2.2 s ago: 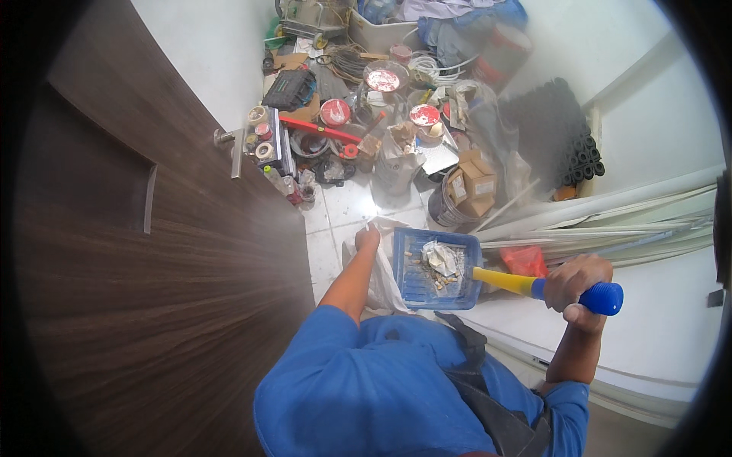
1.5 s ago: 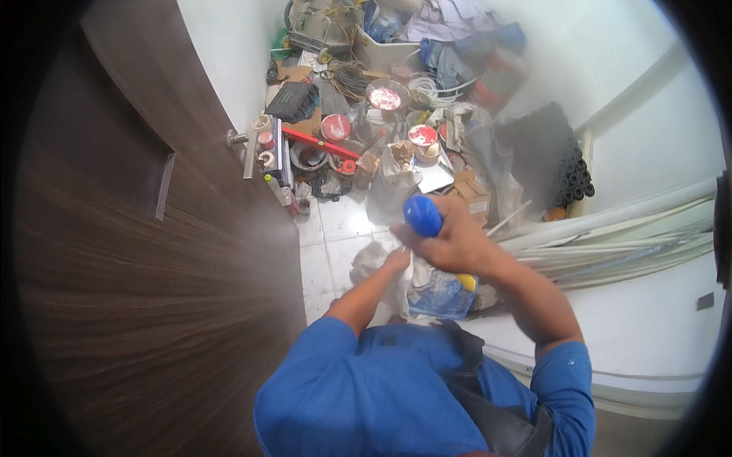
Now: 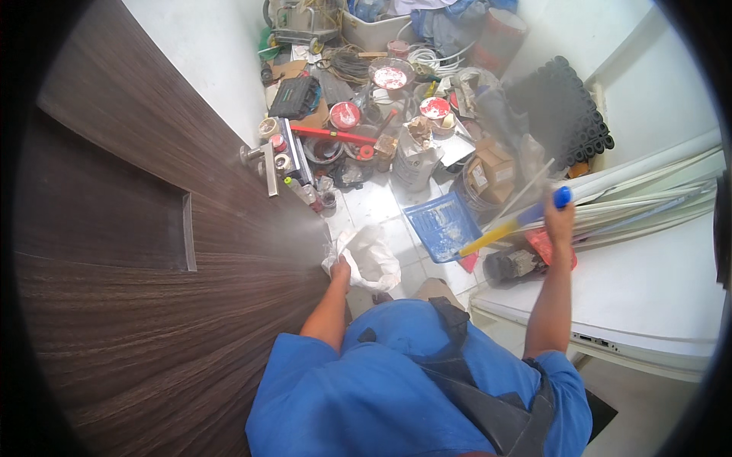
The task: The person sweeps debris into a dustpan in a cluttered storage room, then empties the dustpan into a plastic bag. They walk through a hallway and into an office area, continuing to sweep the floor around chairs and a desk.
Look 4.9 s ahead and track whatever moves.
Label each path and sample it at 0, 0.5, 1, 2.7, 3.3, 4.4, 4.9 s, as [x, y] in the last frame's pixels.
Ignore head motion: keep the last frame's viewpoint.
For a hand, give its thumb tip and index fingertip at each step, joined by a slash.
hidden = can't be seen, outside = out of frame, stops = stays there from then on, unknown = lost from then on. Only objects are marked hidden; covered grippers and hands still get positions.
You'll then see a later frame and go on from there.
blue dustpan with yellow handle: [444, 227] [431, 221] [427, 201] [418, 198] stops
white woven sack: [366, 258] [356, 253] [344, 233] [351, 223] [351, 227] [351, 222] [349, 217]
crumpled black and clear plastic: [348, 173] [348, 173] [348, 173] [348, 173] [357, 198] [358, 196] [354, 188]
left hand: [341, 254]/[339, 262] [330, 261]/[333, 266] [318, 250]/[323, 254] [342, 237]/[337, 236] [346, 241]/[341, 240] [344, 236]/[340, 238] [339, 223]/[340, 228]
right hand: [547, 187]/[544, 200] [471, 197]/[478, 208] [462, 210]/[467, 213] [363, 183]/[355, 167] [383, 203]/[380, 203] [372, 199]/[362, 195] [366, 199]/[362, 190]

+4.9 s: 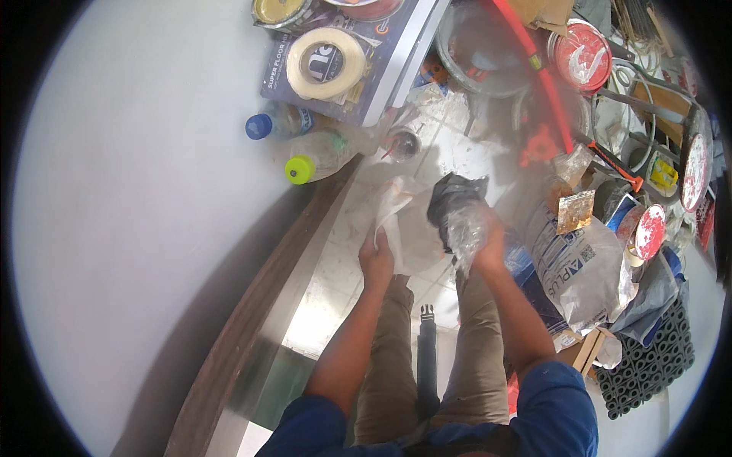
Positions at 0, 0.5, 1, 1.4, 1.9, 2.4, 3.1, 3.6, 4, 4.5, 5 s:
white woven sack: [406, 226] [409, 255] [381, 281] [371, 256] [383, 252] [404, 267] [402, 287] [378, 243] [402, 253] [386, 277] [380, 263]
left hand: [380, 230]/[377, 223] [390, 280]/[398, 278] [319, 322]/[342, 304] [324, 318]/[332, 305] [377, 278]/[361, 244] [347, 283]/[364, 281] [325, 316]/[353, 309] [342, 302]/[313, 288] [369, 242]/[368, 237] [326, 253]/[335, 250] [388, 299]/[376, 272]
right hand: [456, 235]/[468, 207] [380, 269]/[380, 254] [419, 275]/[433, 252] [406, 265]/[412, 253] [432, 288]/[434, 268] [481, 252]/[473, 247] [458, 241]/[454, 242] [384, 241]/[398, 208] [422, 271]/[457, 246] [438, 277]/[431, 269] [407, 256]/[393, 261]

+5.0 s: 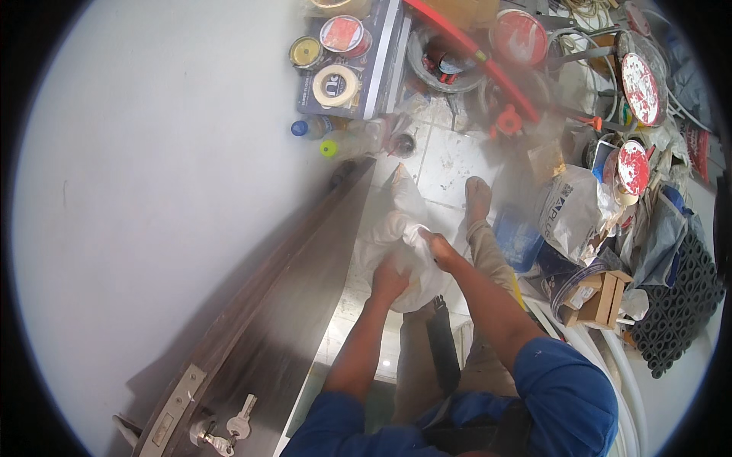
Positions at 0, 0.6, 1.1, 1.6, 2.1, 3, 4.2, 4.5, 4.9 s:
blue dustpan with yellow handle: [517, 238] [517, 238] [517, 238] [517, 238] [517, 238] [517, 238] [483, 262] [472, 256] [463, 263]
white woven sack: [400, 246] [383, 238] [375, 232] [380, 251] [392, 277] stops
left hand: [409, 267]/[397, 247] [386, 269]/[357, 240] [396, 278]/[357, 240] [388, 284]/[383, 261] [367, 332]/[359, 312] [498, 380]/[500, 355] [469, 369]/[486, 358] [456, 365]/[464, 358] [428, 371]/[430, 363]
right hand: [420, 229]/[410, 238] [417, 238]/[429, 219] [382, 218]/[360, 198] [441, 273]/[441, 258] [487, 366]/[488, 362] [511, 357]/[502, 353] [492, 382]/[485, 379] [465, 376]/[463, 364] [390, 390]/[391, 390]

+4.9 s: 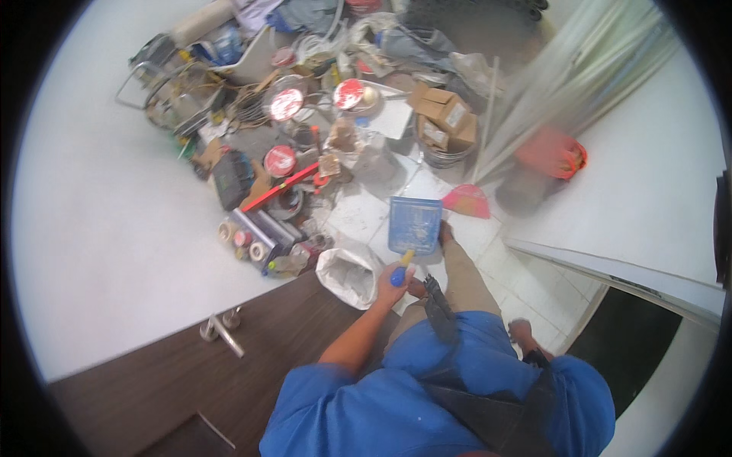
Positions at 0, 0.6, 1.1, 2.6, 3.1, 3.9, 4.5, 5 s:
blue dustpan with yellow handle: [415, 225] [432, 238] [444, 234] [507, 317] [492, 384] [408, 448] outside outside
left hand: [411, 270]/[404, 266] [431, 270]/[422, 267] [444, 271]/[438, 265] [558, 343]/[559, 338] [542, 405]/[544, 404] outside outside outside
right hand: [508, 331]/[512, 331] [504, 328]/[504, 327] [500, 333]/[500, 328] [461, 381]/[452, 365] [452, 400]/[450, 378] [395, 439]/[400, 430] outside/[372, 452] outside

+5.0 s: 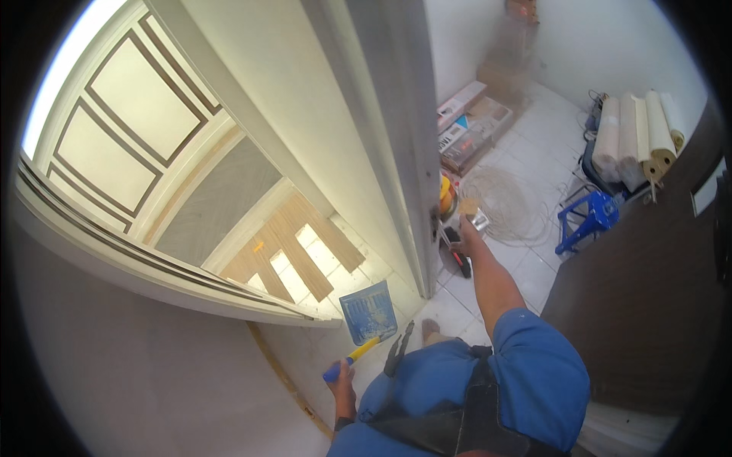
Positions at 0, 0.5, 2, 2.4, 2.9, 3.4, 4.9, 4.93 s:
blue dustpan with yellow handle: [368, 313] [357, 274] [263, 235] [242, 215] [232, 186] [228, 172] [265, 109] [266, 106]
red broom with black bristles: [459, 259] [465, 267] hidden hidden hidden hidden [320, 156] [322, 151]
left hand: [344, 363]/[339, 361] [327, 316]/[327, 318] [254, 254]/[258, 259] [236, 233]/[239, 238] [219, 201]/[221, 206] [202, 189]/[204, 194] [244, 107]/[243, 113] [246, 105]/[246, 112]
right hand: [459, 217]/[461, 228] [451, 242]/[451, 240] [382, 233]/[386, 234] [352, 223]/[356, 224] [288, 186]/[291, 187] [283, 195]/[287, 196] [283, 139]/[285, 140] [285, 135]/[287, 135]

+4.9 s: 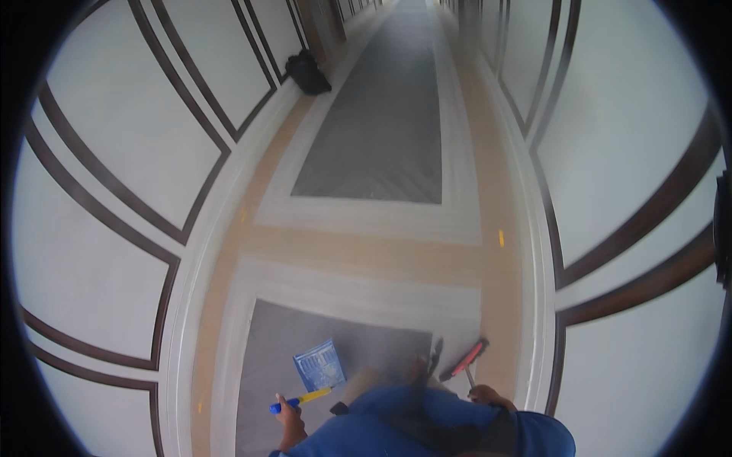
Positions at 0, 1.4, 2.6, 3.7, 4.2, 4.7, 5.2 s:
blue dustpan with yellow handle: [319, 367] [352, 130] [399, 71] [393, 43] [390, 45] [392, 34] [389, 23]
red broom with black bristles: [464, 359] [455, 112] [451, 85] [442, 57] [437, 33] [441, 39] [429, 20]
left hand: [277, 395]/[286, 403] [325, 137]/[329, 150] [382, 69]/[381, 76] [379, 43]/[379, 47] [382, 44]/[383, 47] [384, 32]/[383, 35] [383, 22]/[383, 25]
right hand: [471, 403]/[468, 399] [465, 138]/[465, 141] [463, 92]/[465, 94] [439, 62]/[441, 64] [437, 43]/[438, 45] [434, 42]/[436, 44] [430, 25]/[432, 26]

